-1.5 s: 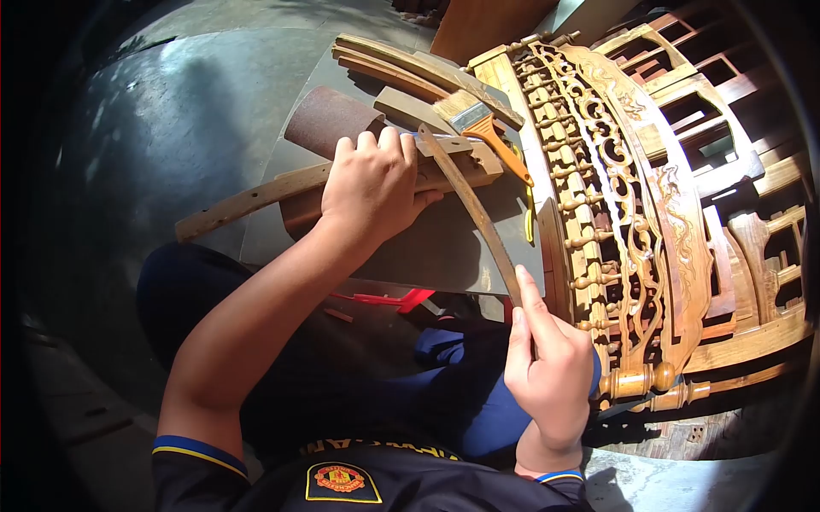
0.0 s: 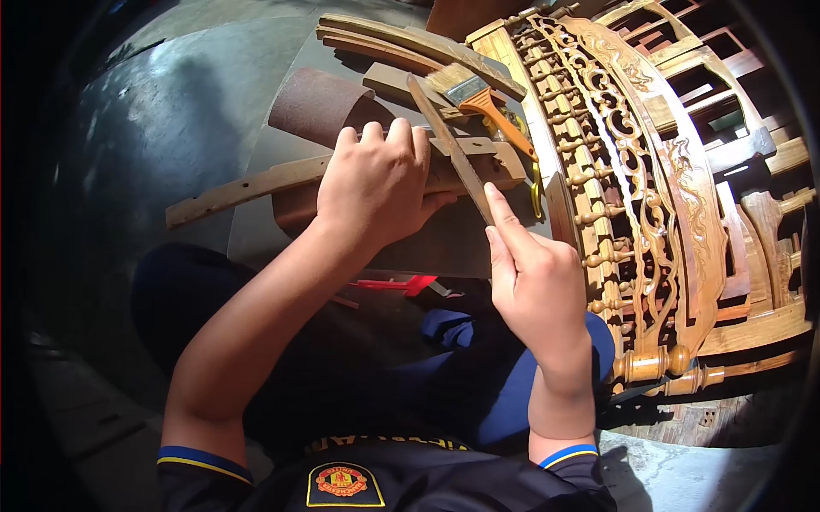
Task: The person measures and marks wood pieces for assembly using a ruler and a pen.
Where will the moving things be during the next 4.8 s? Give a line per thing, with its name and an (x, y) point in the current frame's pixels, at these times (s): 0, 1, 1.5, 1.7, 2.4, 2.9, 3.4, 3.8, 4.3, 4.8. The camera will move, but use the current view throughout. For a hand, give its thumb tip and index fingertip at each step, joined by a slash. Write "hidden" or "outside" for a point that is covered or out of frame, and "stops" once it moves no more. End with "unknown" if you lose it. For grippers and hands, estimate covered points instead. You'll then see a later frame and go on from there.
long flat rusty saw blade: (463, 164) (484, 193) (468, 161) (492, 205) (466, 165) (474, 191) (485, 212) (481, 202) (491, 218) (493, 218)
notched wooden strip with holes: (325, 168) (353, 162) (351, 161) (346, 163) (333, 169) stops
right hand: (492, 229)/(486, 182) (505, 292)/(510, 231) (490, 259)/(495, 202) (518, 298)/(520, 246) (498, 266)/(499, 218) (514, 300)/(516, 255) (509, 309)/(512, 292) (507, 298)/(506, 291) (518, 317)/(515, 312) (524, 317)/(518, 317)

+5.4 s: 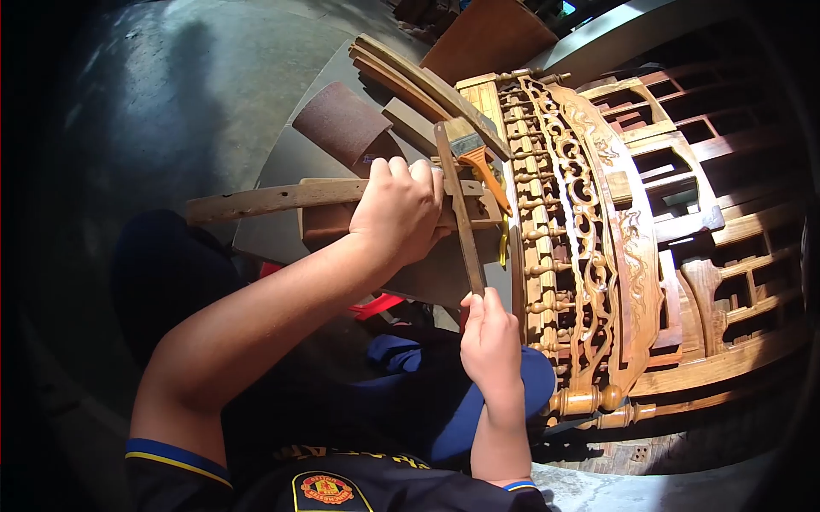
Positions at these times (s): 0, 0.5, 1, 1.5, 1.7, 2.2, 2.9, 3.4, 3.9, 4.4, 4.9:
long flat rusty saw blade: (461, 218) (462, 210) (462, 214) (462, 215) (461, 217) (464, 218) (475, 238) (482, 259) (482, 263) (478, 251) (475, 245)
notched wooden strip with holes: (341, 191) (340, 191) (342, 189) (337, 190) (338, 190) (339, 191) (350, 207) (356, 205) (365, 204) (360, 204) (355, 204)
left hand: (438, 227)/(415, 187) (438, 226)/(415, 188) (441, 225)/(418, 188) (439, 223)/(413, 191) (440, 223)/(414, 190) (438, 223)/(415, 189) (445, 246)/(425, 209) (451, 245)/(429, 206) (453, 244)/(429, 203) stops
right hand: (479, 298)/(471, 307) (479, 289)/(470, 304) (478, 290)/(476, 310) (476, 291)/(482, 315) (476, 296)/(483, 320) (482, 295)/(484, 319) (486, 310)/(486, 334) (493, 332)/(496, 355) (496, 334)/(503, 359) (486, 316)/(490, 341) (484, 317)/(492, 345)

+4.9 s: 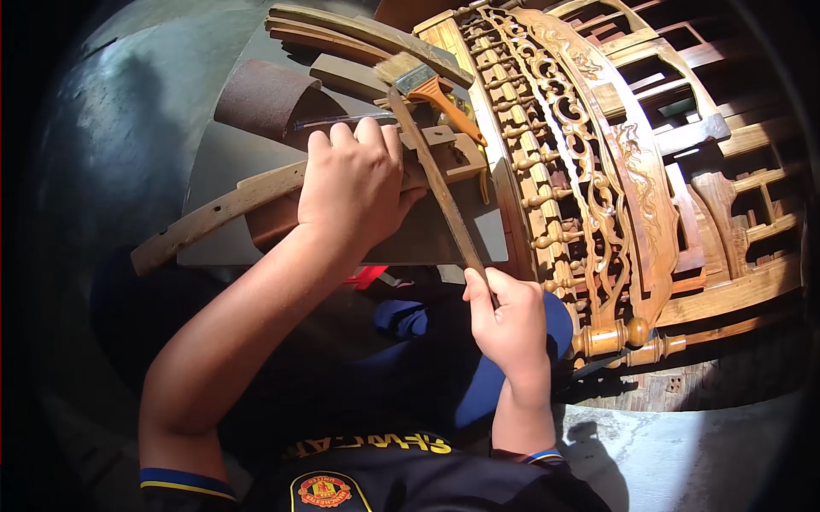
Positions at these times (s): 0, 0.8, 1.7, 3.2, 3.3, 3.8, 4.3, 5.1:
long flat rusty saw blade: (439, 188) (460, 211) (447, 192) (455, 199) (464, 210) (446, 188) (447, 186) (463, 207)
right hand: (466, 271)/(484, 302) (485, 290)/(487, 312) (482, 275)/(487, 297) (488, 281)/(489, 308) (495, 290)/(496, 316) (480, 268)/(483, 294) (481, 266)/(485, 291) (497, 288)/(502, 313)

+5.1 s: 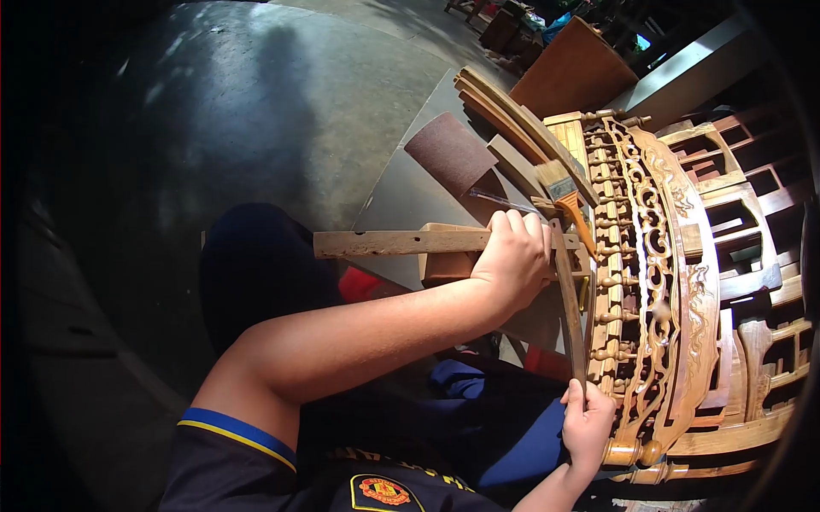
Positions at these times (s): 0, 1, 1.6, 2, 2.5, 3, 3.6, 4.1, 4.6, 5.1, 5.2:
long flat rusty saw blade: (570, 307) (571, 316) (567, 282) (568, 299) (567, 292) (561, 258) (563, 276) (569, 298) (568, 294) (569, 295) (563, 268)
right hand: (574, 376)/(568, 397) (576, 384)/(570, 403) (574, 350)/(568, 371) (574, 368)/(567, 389) (572, 357)/(569, 380) (569, 336)/(566, 357) (566, 348)/(565, 372) (572, 360)/(568, 381) (571, 357)/(567, 376) (571, 358)/(567, 378) (569, 330)/(565, 351)

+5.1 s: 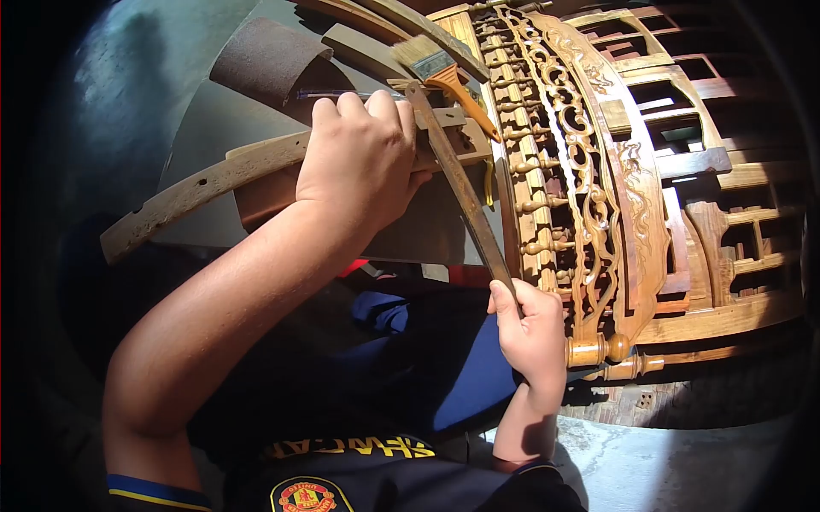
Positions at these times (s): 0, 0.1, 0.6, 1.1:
long flat rusty saw blade: (464, 191) (446, 157) (438, 137) (431, 122)
right hand: (487, 273)/(490, 299) (473, 237)/(477, 266) (468, 216)/(477, 248) (459, 202)/(472, 235)

